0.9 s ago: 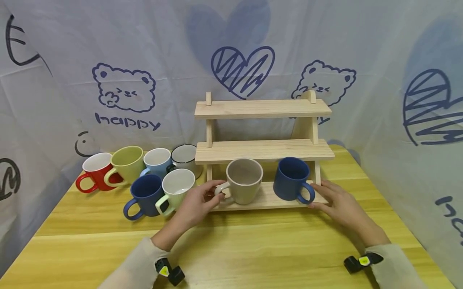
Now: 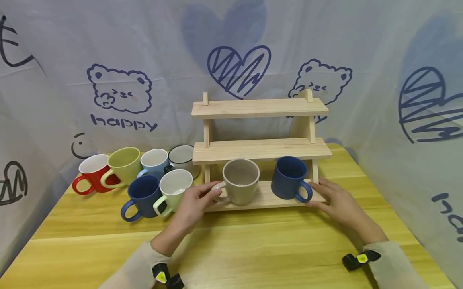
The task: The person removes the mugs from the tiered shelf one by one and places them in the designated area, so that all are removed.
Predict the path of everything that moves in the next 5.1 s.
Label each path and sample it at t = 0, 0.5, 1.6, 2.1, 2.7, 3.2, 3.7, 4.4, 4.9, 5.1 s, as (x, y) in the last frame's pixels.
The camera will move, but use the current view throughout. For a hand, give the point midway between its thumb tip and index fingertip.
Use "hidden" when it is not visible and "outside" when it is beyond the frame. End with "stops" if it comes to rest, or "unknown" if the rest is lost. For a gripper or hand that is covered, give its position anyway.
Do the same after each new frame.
beige mug: (240, 181) (234, 182) (202, 173) (180, 167) (146, 166) (116, 167) (99, 174) (92, 186) (96, 190) (101, 192)
left hand: (221, 185) (214, 185) (181, 176) (159, 174) (127, 176) (100, 180) (83, 185) (77, 197) (83, 201) (87, 203)

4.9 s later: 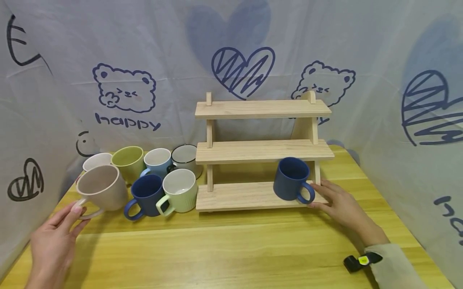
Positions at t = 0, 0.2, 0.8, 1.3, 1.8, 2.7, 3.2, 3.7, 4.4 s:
beige mug: (102, 188) (106, 190) (111, 195) stops
left hand: (87, 199) (91, 201) (97, 205) (98, 207) (95, 200) (159, 194) (192, 193) (223, 194) (264, 199)

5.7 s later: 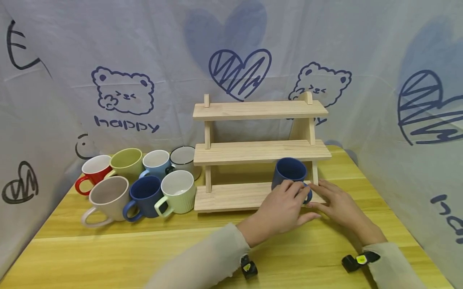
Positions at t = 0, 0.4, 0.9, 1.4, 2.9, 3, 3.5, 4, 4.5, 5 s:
dark blue mug: (289, 176) (289, 176) (287, 179) (286, 178) (283, 180) (283, 181) (276, 180) (263, 179) (245, 173) (221, 167)
left hand: (308, 199) (303, 195) (290, 197) (284, 193) (272, 188) (271, 187) (260, 183) (248, 181) (229, 178) (204, 172)

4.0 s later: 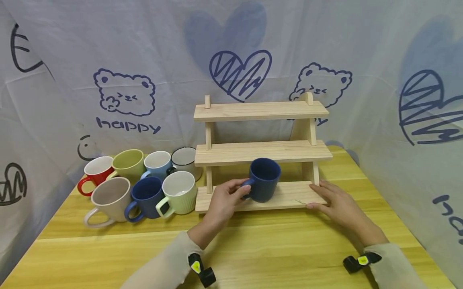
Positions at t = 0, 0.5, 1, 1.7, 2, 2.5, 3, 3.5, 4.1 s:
dark blue mug: (263, 179) (246, 174) (222, 168) (173, 162) (150, 160) (108, 159) (68, 167) (55, 182) hidden
left hand: (248, 182) (230, 178) (205, 173) (157, 168) (131, 169) (89, 171) (50, 181) (39, 196) unknown

